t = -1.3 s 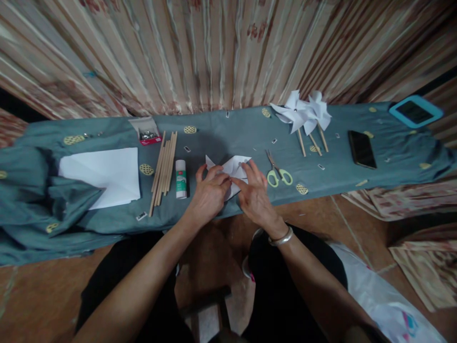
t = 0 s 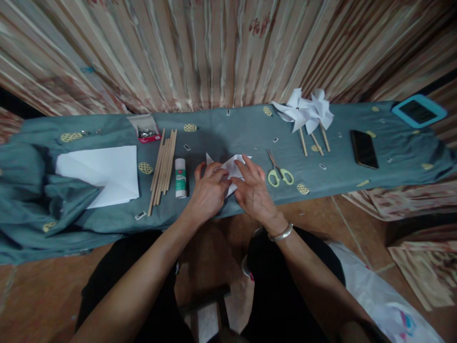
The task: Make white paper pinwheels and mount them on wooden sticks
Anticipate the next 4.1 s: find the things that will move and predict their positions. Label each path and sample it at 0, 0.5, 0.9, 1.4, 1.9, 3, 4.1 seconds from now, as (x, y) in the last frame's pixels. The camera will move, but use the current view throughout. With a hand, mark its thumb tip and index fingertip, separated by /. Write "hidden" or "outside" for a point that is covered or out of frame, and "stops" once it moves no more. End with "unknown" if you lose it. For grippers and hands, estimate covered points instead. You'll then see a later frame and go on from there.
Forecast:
white paper pinwheel: (228, 174) (225, 176) (229, 175) (225, 180) (223, 175) (205, 185) (28, 165)
left hand: (226, 184)/(234, 186) (213, 181)/(214, 165) (207, 175)/(211, 175) (221, 176)/(224, 177) (225, 183)/(223, 174) (213, 193)/(211, 182) (39, 168)/(28, 163)
right hand: (238, 188)/(229, 183) (238, 184)/(229, 182) (241, 182)/(230, 179) (240, 186)/(228, 182) (238, 197)/(223, 178) (233, 211)/(203, 190) (178, 185)/(174, 181)

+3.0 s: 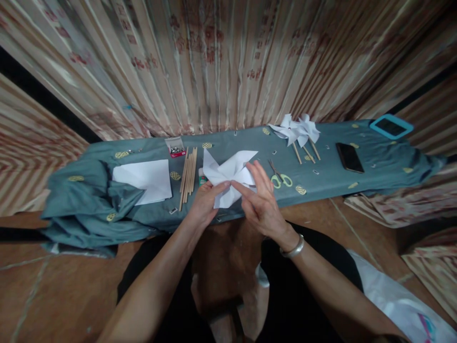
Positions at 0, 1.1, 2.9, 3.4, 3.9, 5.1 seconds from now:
white paper pinwheel: (228, 179) (120, 168) (127, 170) (106, 173) (102, 172) (196, 162)
left hand: (235, 183)/(231, 179) (127, 169)/(119, 167) (127, 171)/(130, 171) (103, 174)/(108, 174) (103, 173)/(104, 172) (200, 162)/(193, 160)
right hand: (248, 199)/(229, 180) (206, 183)/(202, 181) (169, 145)/(172, 147) (142, 153)/(140, 156) (145, 146)/(147, 148) (235, 182)/(235, 179)

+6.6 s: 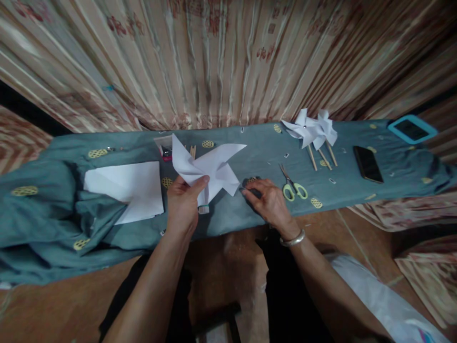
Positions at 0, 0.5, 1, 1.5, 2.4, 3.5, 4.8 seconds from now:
white paper pinwheel: (207, 174) (212, 174) (226, 180) (229, 183) (229, 183) stops
small metal thumbtack: (242, 189) (249, 183) (230, 191) (232, 187) (232, 188) (232, 189) (234, 191)
left hand: (213, 178)/(202, 171) (217, 178)/(206, 170) (229, 183)/(220, 176) (233, 185)/(224, 178) (233, 187)/(225, 180) (233, 188)/(226, 182) (238, 189)/(228, 181)
right hand: (245, 191)/(244, 189) (253, 187)/(251, 189) (233, 193)/(231, 194) (235, 191)/(234, 192) (235, 191)/(234, 193) (235, 192)/(235, 194) (236, 192)/(245, 172)

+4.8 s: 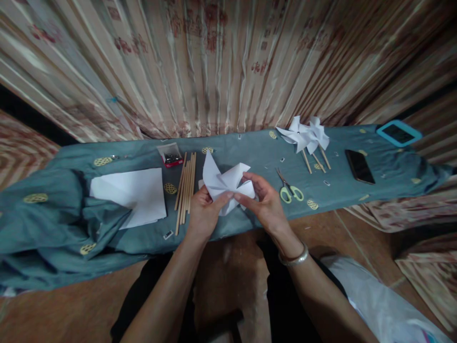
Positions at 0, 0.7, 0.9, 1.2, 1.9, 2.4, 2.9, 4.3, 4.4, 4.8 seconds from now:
white paper pinwheel: (230, 190) (232, 191) (233, 191) (234, 193) stops
left hand: (237, 192)/(227, 185) (236, 193)/(229, 188) (237, 194)/(229, 188) (239, 195)/(230, 188) (239, 193)/(232, 190) stops
right hand: (235, 195)/(243, 177) (235, 197)/(239, 195) (236, 197)/(239, 196) (237, 199)/(239, 197) (239, 197)/(240, 196) (238, 197)/(239, 195) (239, 198)/(239, 197) (241, 199)/(242, 200) stops

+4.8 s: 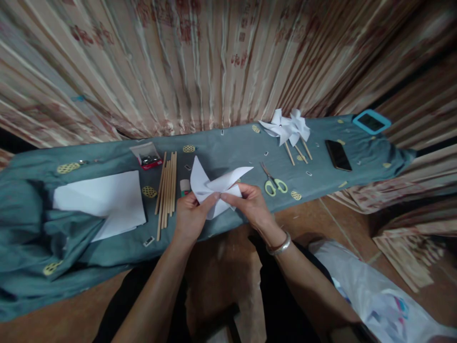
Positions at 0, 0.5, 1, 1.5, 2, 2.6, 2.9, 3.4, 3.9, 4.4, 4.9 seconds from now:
white paper pinwheel: (218, 191) (219, 192) (220, 192) (221, 192) (225, 196) (255, 180) (255, 180) (229, 192) (222, 197) (234, 179) (239, 180)
small metal thumbtack: (220, 194) (222, 195) (222, 195) (223, 196) (227, 198) (257, 182) (257, 181) (230, 197) (223, 201) (237, 180) (242, 181)
left hand: (220, 193)/(216, 191) (225, 196)/(216, 191) (223, 195)/(217, 191) (224, 196)/(219, 193) (229, 199)/(223, 194) (214, 192)/(210, 181) (225, 196)/(220, 186) (227, 199)/(223, 191) (221, 203)/(217, 196) (188, 207)/(182, 190) (161, 189)/(169, 183)
right hand: (221, 196)/(225, 199) (223, 197)/(225, 197) (224, 196)/(227, 199) (223, 197)/(227, 201) (228, 202)/(230, 200) (259, 185)/(259, 185) (260, 184)/(259, 185) (232, 200)/(235, 197) (224, 204)/(228, 202) (237, 183)/(242, 182) (243, 184)/(247, 182)

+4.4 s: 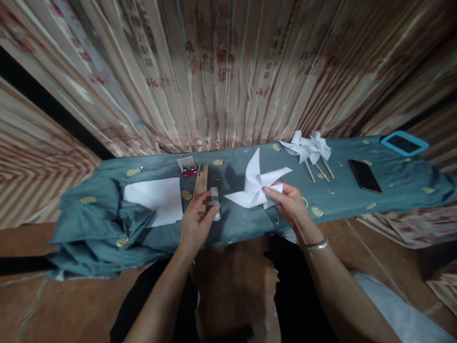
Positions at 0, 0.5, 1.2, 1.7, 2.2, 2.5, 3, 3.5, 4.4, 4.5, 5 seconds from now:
white paper pinwheel: (260, 188) (264, 188) (259, 194) (263, 215) (298, 213) (294, 208) (294, 212) (296, 211) (294, 212) (294, 212) (276, 199)
small metal thumbtack: (262, 189) (267, 189) (262, 195) hidden hidden hidden hidden hidden hidden hidden (282, 197)
wooden stick: (197, 180) (198, 184) (198, 179) (243, 206) (265, 210) (274, 210) (272, 215) (272, 216) (268, 219) (268, 219) hidden
left hand: (221, 206)/(215, 193) (197, 192)/(202, 188) (193, 187)/(196, 180) (246, 214)/(239, 210) (262, 219)/(257, 219) (270, 219)/(260, 230) (263, 224)/(255, 234) (263, 224)/(254, 235) (253, 226)/(245, 238) (254, 229)/(245, 239) (252, 222)/(250, 231)
right hand: (263, 190)/(266, 191) (268, 191)/(270, 191) (265, 195)/(266, 197) (272, 215)/(269, 215) (303, 214)/(301, 211) (302, 206)/(294, 205) (304, 208)/(297, 203) (313, 208)/(298, 205) (309, 210)/(297, 204) (307, 210)/(298, 203) (286, 197)/(283, 199)

